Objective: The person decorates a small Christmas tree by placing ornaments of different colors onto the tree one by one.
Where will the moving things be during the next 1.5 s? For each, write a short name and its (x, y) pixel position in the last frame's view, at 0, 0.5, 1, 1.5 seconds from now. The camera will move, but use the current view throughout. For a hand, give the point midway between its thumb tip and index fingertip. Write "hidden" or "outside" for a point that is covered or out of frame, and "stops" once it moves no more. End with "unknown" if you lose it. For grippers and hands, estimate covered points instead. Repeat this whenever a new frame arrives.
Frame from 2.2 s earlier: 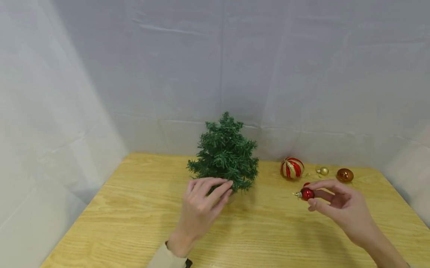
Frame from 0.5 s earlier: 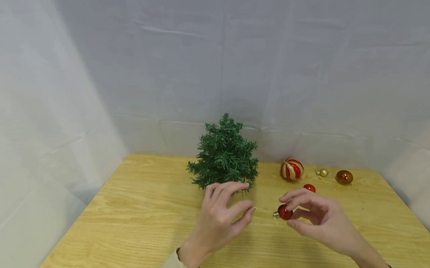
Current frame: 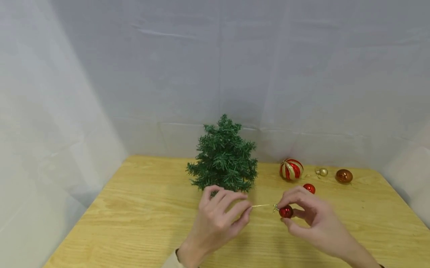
small dark red ball ornament: (286, 212) (286, 214) (287, 217) (269, 216)
right hand: (273, 212) (264, 212) (262, 212) (264, 209)

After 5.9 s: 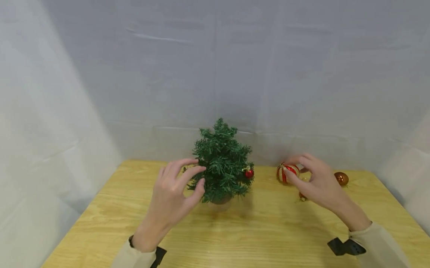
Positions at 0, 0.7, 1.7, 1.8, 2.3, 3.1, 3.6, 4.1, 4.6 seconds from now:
shiny bright red ball ornament: (304, 195) (304, 195) (305, 195) (308, 200) (313, 212) (313, 214) (296, 217) (276, 220) (253, 222)
left hand: (199, 173) (198, 182) stops
right hand: (277, 168) (290, 183) (294, 197) (296, 201) (300, 212) (299, 213) (284, 213) (270, 218) (250, 221)

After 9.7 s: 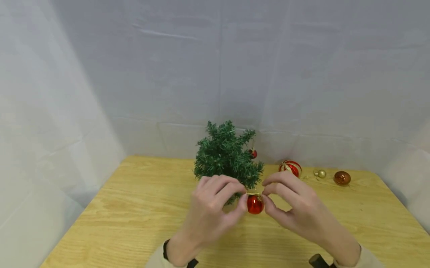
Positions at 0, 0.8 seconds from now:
shiny bright red ball ornament: (255, 204) (241, 178)
left hand: (238, 192) (222, 166)
right hand: (256, 195) (238, 166)

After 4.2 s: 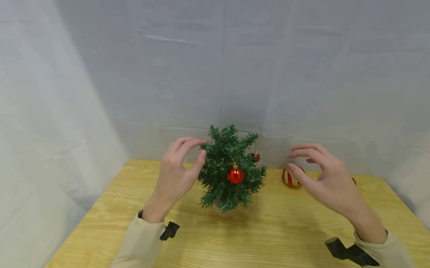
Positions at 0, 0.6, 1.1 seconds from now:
right hand: (281, 163) (289, 167) (283, 178)

